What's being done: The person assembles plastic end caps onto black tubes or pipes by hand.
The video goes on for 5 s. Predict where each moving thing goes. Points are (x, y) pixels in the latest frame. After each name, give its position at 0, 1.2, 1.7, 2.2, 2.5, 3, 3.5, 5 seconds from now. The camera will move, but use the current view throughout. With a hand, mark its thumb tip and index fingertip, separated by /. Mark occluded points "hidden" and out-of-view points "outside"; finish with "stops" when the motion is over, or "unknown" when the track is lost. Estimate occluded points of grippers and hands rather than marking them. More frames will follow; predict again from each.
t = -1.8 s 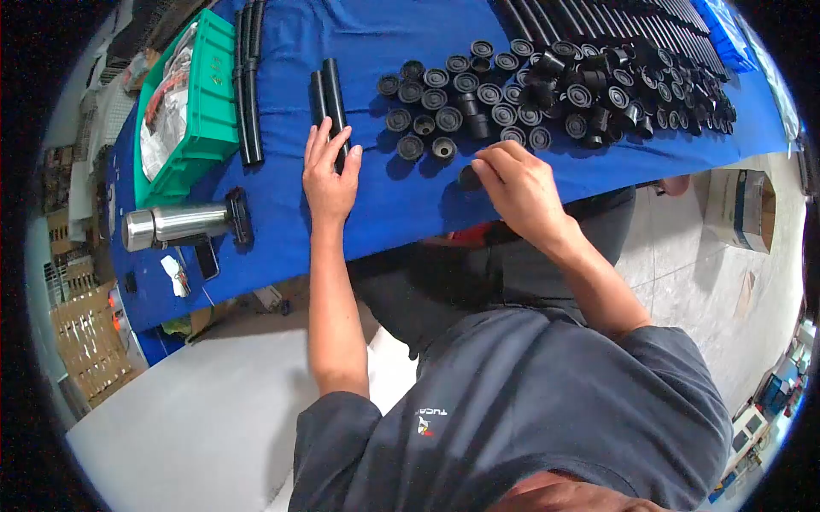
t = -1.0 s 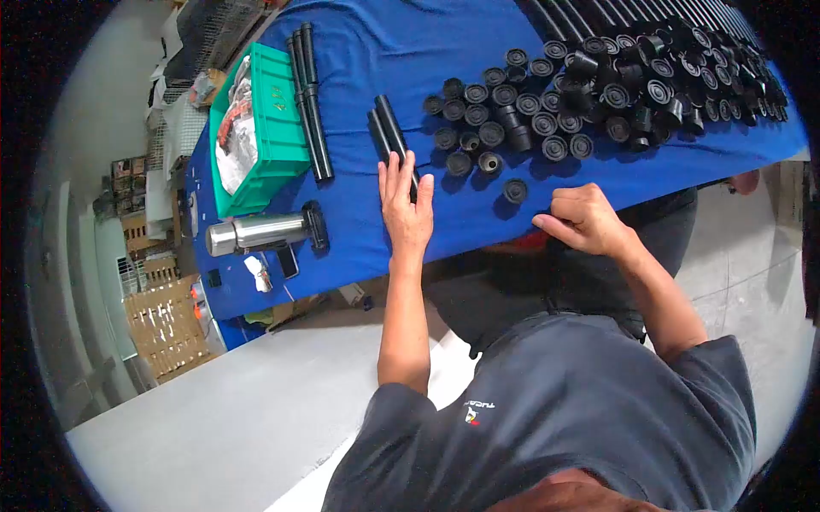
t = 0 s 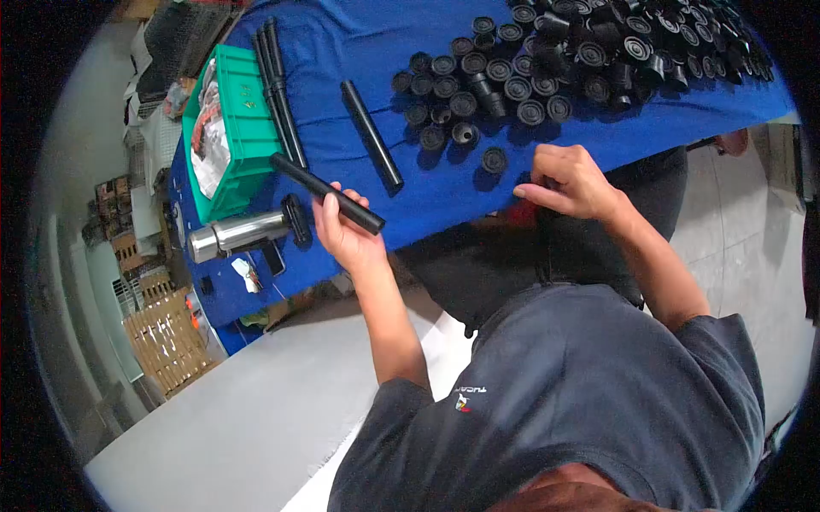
black plastic tube: (328, 193) (469, 256) (437, 266) (484, 277) (490, 271) (472, 256) (412, 244) (406, 197)
left hand: (330, 196)/(323, 177) (432, 279)/(445, 260) (402, 269)/(408, 242) (490, 288)/(485, 269) (496, 297)/(496, 276) (450, 284)/(436, 276) (406, 251)/(412, 224) (436, 190)/(417, 177)
right hand: (522, 191)/(547, 186) (490, 263)/(488, 233) (496, 303)/(488, 266) (503, 286)/(486, 256) (502, 283)/(496, 256) (504, 247)/(497, 232) (489, 241)/(498, 186) (487, 192)/(478, 163)

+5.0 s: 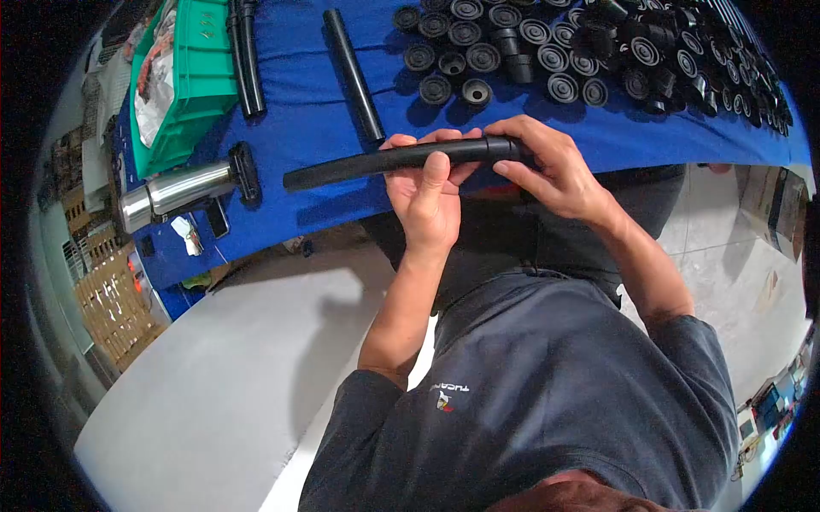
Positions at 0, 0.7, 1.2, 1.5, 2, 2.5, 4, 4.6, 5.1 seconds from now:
black plastic tube: (395, 159) (442, 167) (430, 164) (432, 162) (433, 163) (440, 155) stops
black plastic end cap: (505, 148) (550, 171) (542, 156) (541, 157) (544, 158) (552, 154) stops
left hand: (437, 156)/(412, 135) (440, 174)/(434, 143) (434, 170)/(431, 143) (436, 169)/(430, 140) (438, 172)/(435, 143) (438, 164)/(433, 135) (446, 161)/(439, 133) stops
right hand: (500, 168)/(493, 131) (530, 189)/(531, 152) (520, 177)/(523, 145) (517, 177)/(522, 139) (515, 175)/(519, 148) (525, 170)/(531, 134) (523, 172)/(527, 128) (525, 173)/(527, 146) (524, 176)/(526, 148)

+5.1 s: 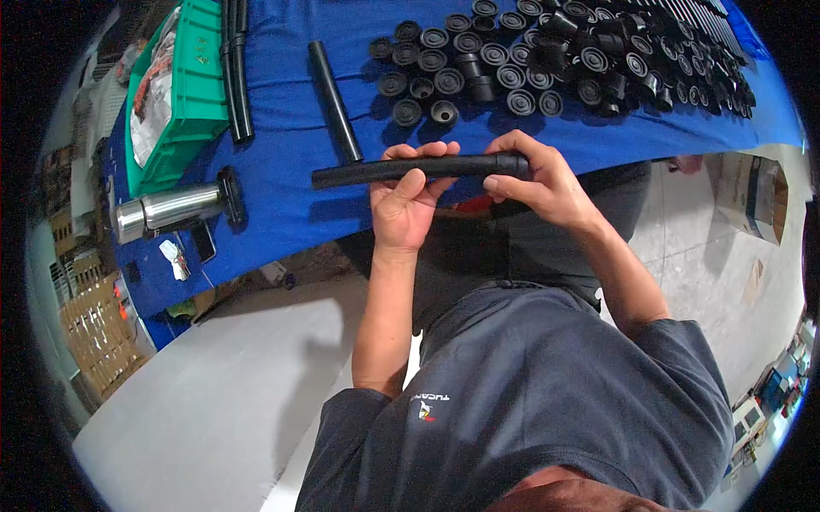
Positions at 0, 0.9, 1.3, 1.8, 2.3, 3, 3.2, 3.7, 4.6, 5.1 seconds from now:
black plastic tube: (411, 168) (410, 169) (410, 167) (408, 168) (410, 168) (409, 166) (407, 165) (394, 170) (466, 164) (476, 183)
black plastic end cap: (512, 165) (512, 161) (510, 161) (511, 164) (512, 163) (511, 162) (508, 158) (502, 156) (559, 156) (567, 163)
left hand: (419, 174)/(412, 150) (419, 177)/(410, 152) (420, 175)/(407, 149) (422, 177)/(411, 148) (423, 174)/(412, 150) (423, 174)/(413, 147) (425, 172)/(411, 147) (425, 178)/(409, 150) (464, 218)/(465, 195) (429, 215)/(428, 181)
right hand: (488, 183)/(489, 158) (487, 179)/(487, 155) (488, 174)/(488, 143) (488, 178)/(492, 152) (486, 174)/(487, 156) (488, 178)/(489, 156) (485, 170)/(489, 138) (483, 179)/(485, 147) (508, 175)/(497, 151) (512, 192)/(498, 166)

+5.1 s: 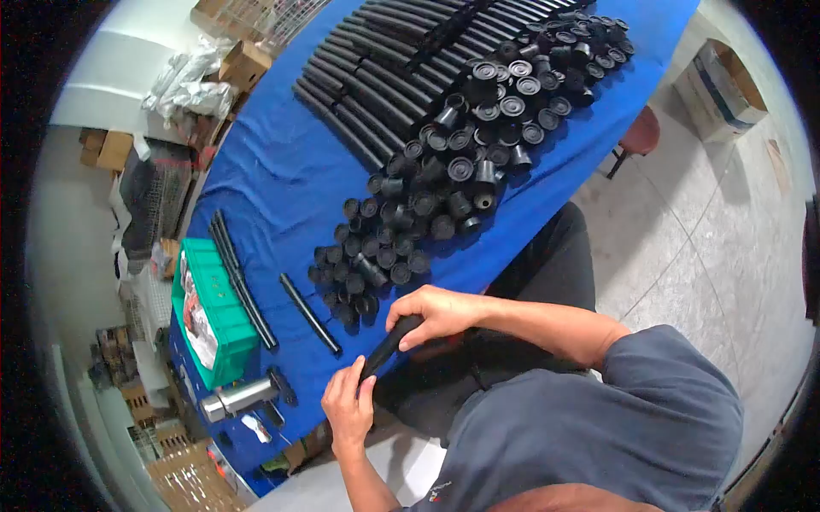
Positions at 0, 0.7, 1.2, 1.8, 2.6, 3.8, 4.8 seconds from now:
black plastic tube: (381, 353) (385, 366) (256, 301) (254, 299) (258, 307) stops
black plastic end cap: (411, 323) (408, 330) (241, 262) (239, 269) stops
left hand: (372, 377)/(361, 359) (381, 385)/(369, 369) (261, 301)/(253, 304) (257, 298)/(247, 300) (282, 293)/(275, 292) (314, 297)/(312, 296) (331, 306)/(322, 286)
right hand: (405, 348)/(395, 332) (406, 351)/(388, 329) (399, 342)/(386, 322) (396, 338)/(389, 324) stops

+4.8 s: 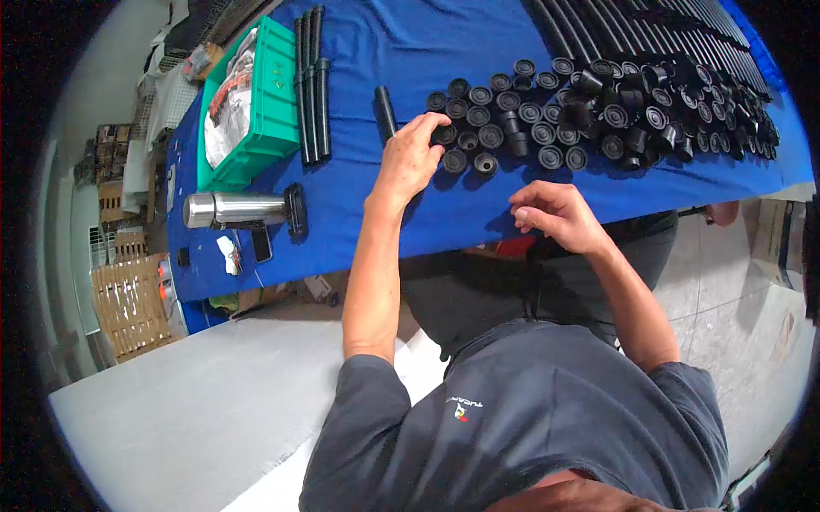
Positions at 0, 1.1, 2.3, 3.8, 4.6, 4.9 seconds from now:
black plastic tube: (388, 125) (388, 125) (388, 125) (388, 125) (388, 125) (400, 139)
black plastic end cap: (459, 88) (459, 88) (459, 88) (458, 130) (495, 175) (495, 175)
left hand: (439, 146)/(446, 119) (483, 162)/(492, 132) (454, 152)/(448, 139) (471, 140)/(470, 110) (393, 146)/(383, 142) (408, 140)/(375, 122)
right hand: (519, 213)/(513, 205) (520, 213)/(513, 205) (520, 212)/(514, 203) (529, 210)/(521, 205) (532, 199)/(520, 195) (527, 203)/(518, 198)

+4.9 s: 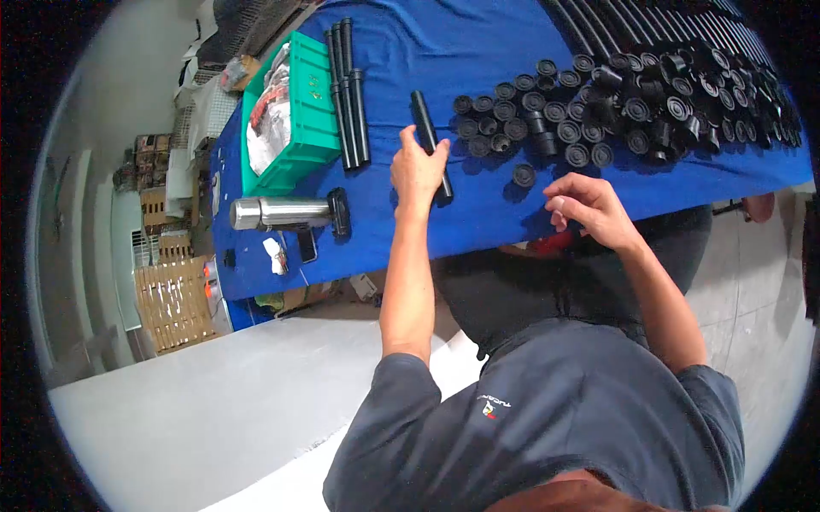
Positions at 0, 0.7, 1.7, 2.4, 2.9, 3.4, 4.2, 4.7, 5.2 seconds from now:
black plastic tube: (430, 145) (504, 237) (549, 256) (510, 240) (508, 238) (503, 231) (434, 203) (444, 195) (444, 190)
black plastic end cap: (524, 175) (524, 175) (524, 175) (524, 175) (524, 175) (524, 175) (518, 187) (523, 194) (524, 194)
left hand: (442, 144)/(410, 129) (490, 233)/(487, 219) (524, 285)/(525, 264) (466, 242)/(486, 223) (480, 243)/(495, 224) (481, 242)/(493, 215) (460, 208)/(449, 186) (481, 198)/(464, 182) (487, 195)/(474, 185)
right hand: (555, 201)/(547, 197) (533, 259)/(517, 220) (540, 276)/(534, 245) (522, 266)/(513, 230) (518, 250)/(515, 221) (511, 241)/(520, 222) (516, 201)/(518, 171) (516, 209)/(514, 183) (518, 209)/(516, 184)

